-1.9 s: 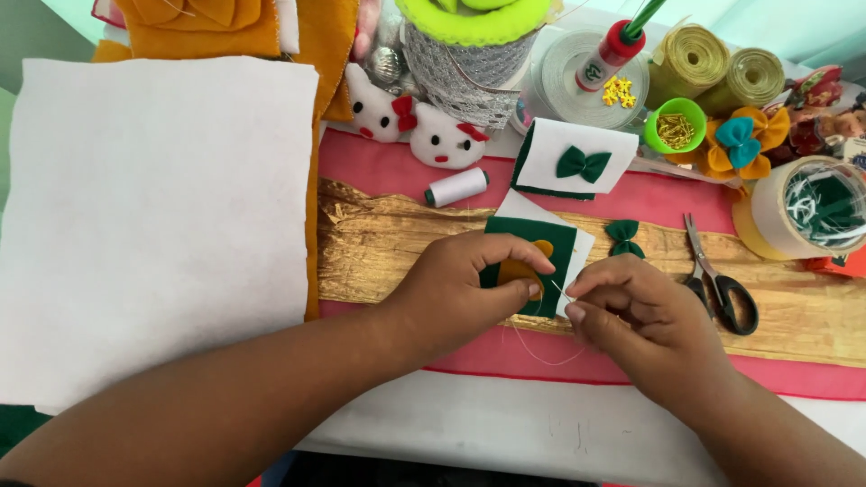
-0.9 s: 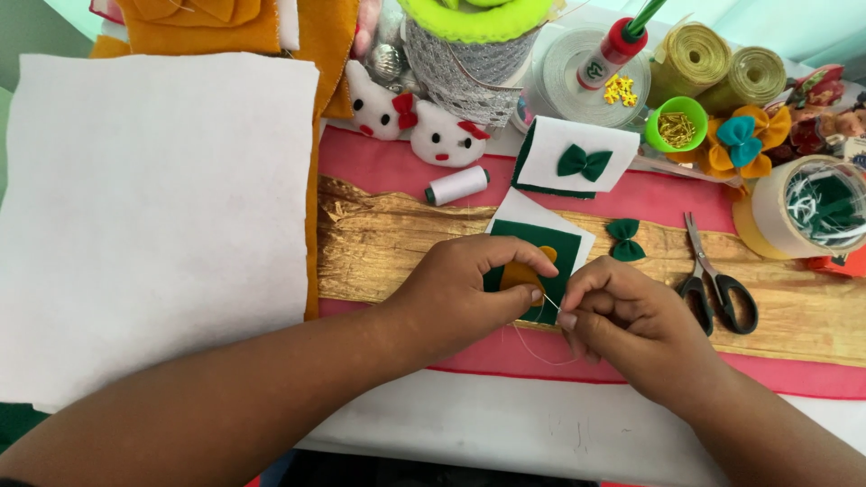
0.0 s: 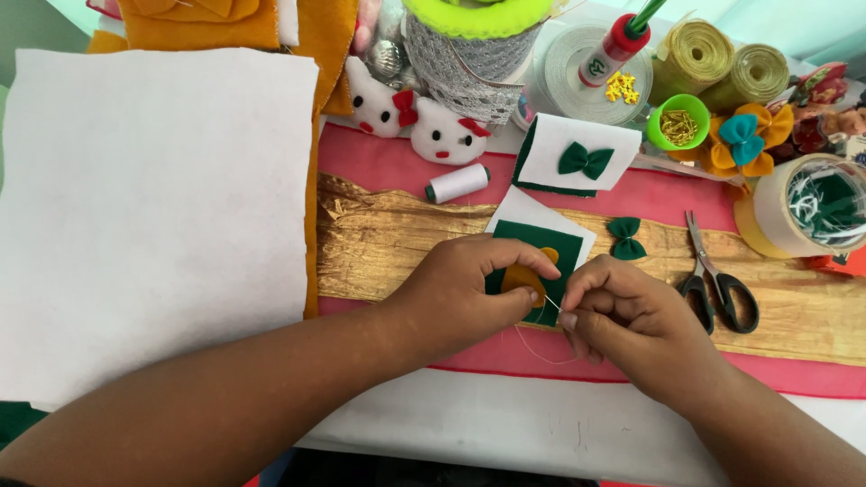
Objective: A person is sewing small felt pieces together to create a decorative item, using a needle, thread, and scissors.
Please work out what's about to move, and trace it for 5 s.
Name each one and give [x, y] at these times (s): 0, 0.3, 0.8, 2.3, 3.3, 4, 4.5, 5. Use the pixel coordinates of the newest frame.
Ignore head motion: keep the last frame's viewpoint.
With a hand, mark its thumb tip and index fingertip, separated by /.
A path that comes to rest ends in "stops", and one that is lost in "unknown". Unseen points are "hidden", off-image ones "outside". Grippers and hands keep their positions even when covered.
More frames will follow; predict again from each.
green felt square with yellow felt shape: [532, 273] [533, 274] [535, 275] [540, 272] [535, 257] [536, 270] [538, 273] [547, 285]
sewing needle with white thread: [555, 304] [553, 303] [552, 306] hidden hidden [849, 122] hidden hidden
left hand: [531, 295]/[556, 275] [530, 296]/[556, 274] [530, 300]/[557, 281] [540, 293]/[564, 282] [539, 281]/[564, 264] [538, 293]/[564, 283] [539, 295]/[564, 283] [543, 310]/[573, 296]
right hand: [568, 318]/[572, 309] [569, 319]/[569, 310] [576, 320]/[570, 314] [569, 314]/[599, 219] [585, 270]/[569, 262] [862, 165]/[829, 164] unknown

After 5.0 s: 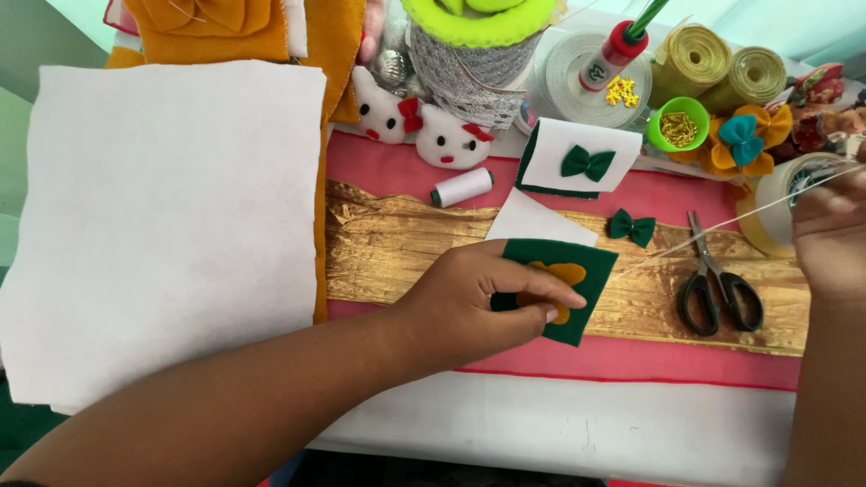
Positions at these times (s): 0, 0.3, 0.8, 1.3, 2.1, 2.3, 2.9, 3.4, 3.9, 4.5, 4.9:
green felt square with yellow felt shape: [552, 287] [548, 285] [548, 286] [544, 279] [538, 268] stops
left hand: [548, 311]/[578, 297] [545, 309]/[572, 298] [544, 311]/[575, 295] [545, 297]/[570, 288] [543, 287]/[564, 272] [543, 285]/[565, 273] [544, 288]/[565, 273] [544, 291]/[566, 276] stops
right hand: outside [645, 268]/[644, 253] [581, 296]/[568, 307] [612, 275]/[599, 297] [582, 292]/[560, 278] [583, 292]/[559, 277] [578, 293]/[557, 286] [577, 293]/[556, 290] [578, 292]/[559, 285] [580, 293]/[557, 285] [573, 288]/[554, 289]

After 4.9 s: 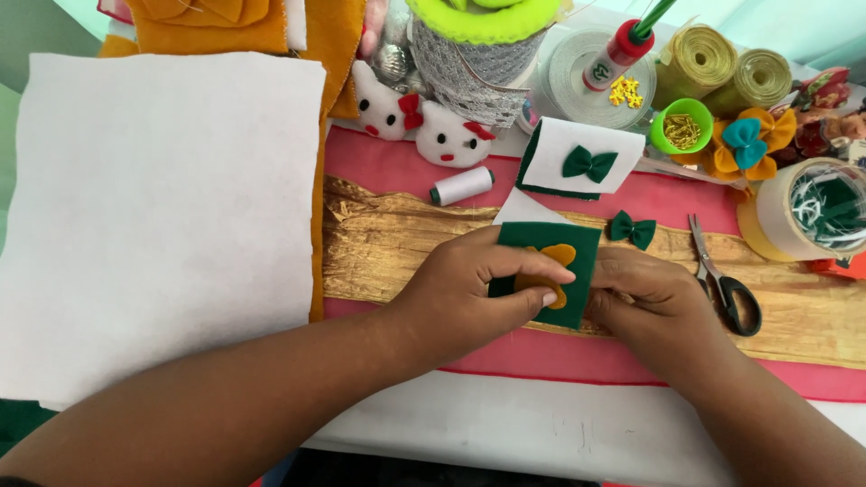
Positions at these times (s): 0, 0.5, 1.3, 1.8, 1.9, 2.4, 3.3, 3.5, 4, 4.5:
green felt square with yellow felt shape: [544, 272] [542, 271] [544, 269] [512, 229] [512, 226] [496, 202] [531, 256] [539, 264] stops
sewing needle with white thread: hidden hidden hidden [615, 364] [623, 392] [592, 340] [560, 285] stops
left hand: [546, 295]/[566, 274] [543, 291]/[563, 282] [536, 292]/[560, 281] [516, 248]/[538, 238] [523, 249]/[537, 234] [504, 225]/[521, 204] [535, 281]/[558, 257] [539, 289]/[562, 264] stops
right hand: [575, 288]/[556, 289] [571, 294]/[551, 280] [560, 305]/[553, 284] [631, 359]/[628, 355] [629, 388]/[627, 387] outside [580, 299]/[568, 292] [574, 303]/[569, 296] stops

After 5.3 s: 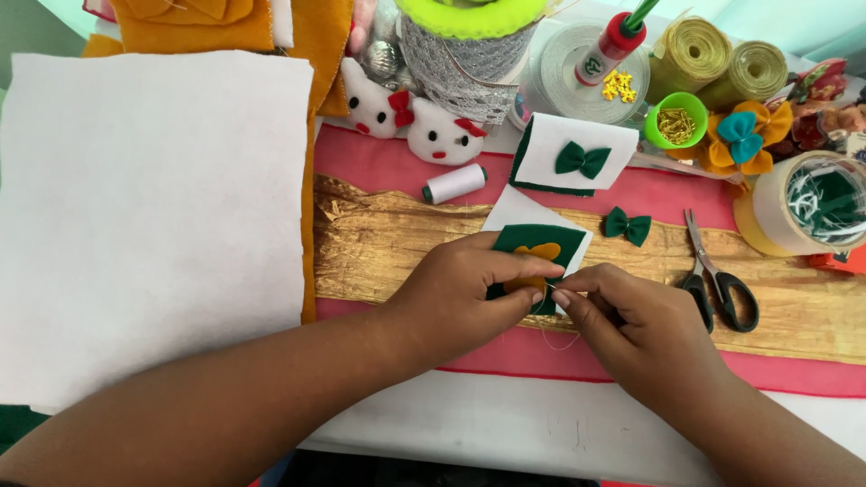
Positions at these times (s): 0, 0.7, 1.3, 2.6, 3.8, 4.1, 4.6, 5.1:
green felt square with yellow felt shape: [536, 266] [538, 268] [551, 267] [543, 278] [554, 288] [552, 288] [546, 278] [537, 267]
sewing needle with white thread: [552, 285] [553, 286] hidden hidden hidden hidden [655, 208] [815, 180]
left hand: [534, 293]/[561, 264] [536, 296]/[564, 267] [540, 293]/[573, 273] [544, 299]/[572, 274] [557, 315]/[585, 288] [558, 314]/[584, 285] [546, 300]/[578, 275] [533, 286]/[567, 260]
right hand: [569, 300]/[564, 298] [570, 300]/[564, 295] [559, 296]/[561, 299] [586, 327]/[600, 225] [610, 266]/[571, 251] [584, 297]/[551, 277] [677, 212]/[684, 216] [838, 154]/[821, 163]

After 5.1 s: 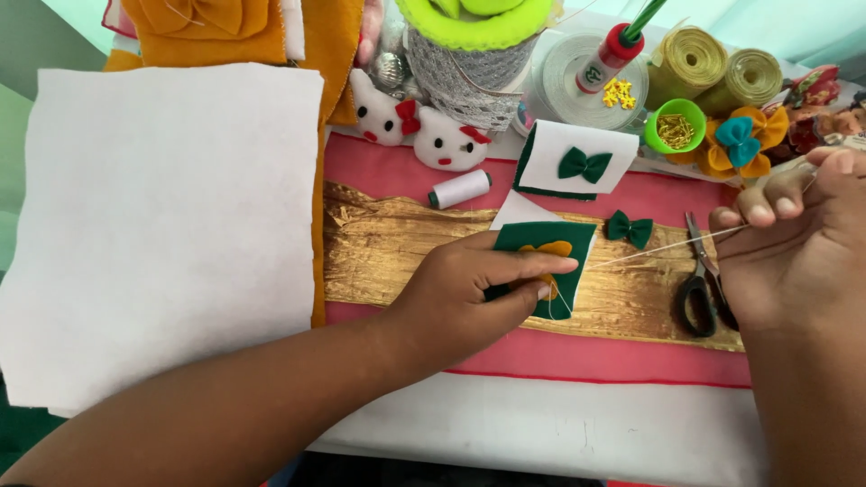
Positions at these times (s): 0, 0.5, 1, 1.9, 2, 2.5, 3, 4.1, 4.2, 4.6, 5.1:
green felt square with yellow felt shape: [540, 268] [543, 276] [553, 292] [560, 304] [553, 297] [535, 263] [536, 268] [542, 274] stops
left hand: [537, 287]/[569, 261] [544, 298]/[573, 269] [547, 310]/[583, 286] [554, 327]/[593, 298] [551, 317]/[585, 289] [540, 278]/[561, 257] [540, 283]/[561, 259] [544, 290]/[564, 264] stops
right hand: [830, 156]/[815, 165] [861, 153]/[844, 169] [853, 164]/[847, 202] [859, 169]/[849, 192] [808, 169]/[785, 157] [586, 275]/[573, 266] [585, 280]/[569, 284] [578, 291]/[552, 288] [577, 291]/[555, 289] [576, 291]/[552, 287] [577, 287]/[553, 281]

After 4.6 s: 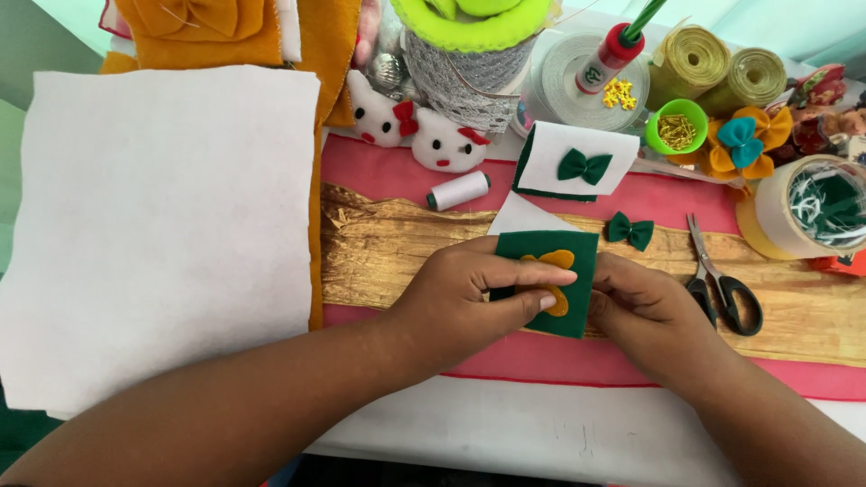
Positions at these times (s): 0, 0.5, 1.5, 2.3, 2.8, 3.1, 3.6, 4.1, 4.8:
green felt square with yellow felt shape: [544, 281] [542, 277] [544, 280] [543, 282] [547, 291] [546, 290] [537, 281] [529, 261] [523, 256]
sewing needle with white thread: hidden hidden hidden hidden hidden hidden hidden [702, 280] [631, 284]
left hand: [547, 298]/[568, 272] [544, 293]/[565, 266] [544, 296]/[569, 272] [544, 300]/[570, 274] [549, 312]/[573, 283] [548, 309]/[571, 283] [541, 297]/[561, 278] [531, 276]/[554, 251] [522, 270]/[549, 248]
right hand: [578, 293]/[553, 288] [578, 289]/[554, 283] [581, 291]/[558, 287] [581, 291]/[554, 289] [582, 291]/[566, 257] [582, 297]/[563, 251] [562, 315]/[550, 291] [714, 274]/[683, 294] [640, 302]/[625, 296]

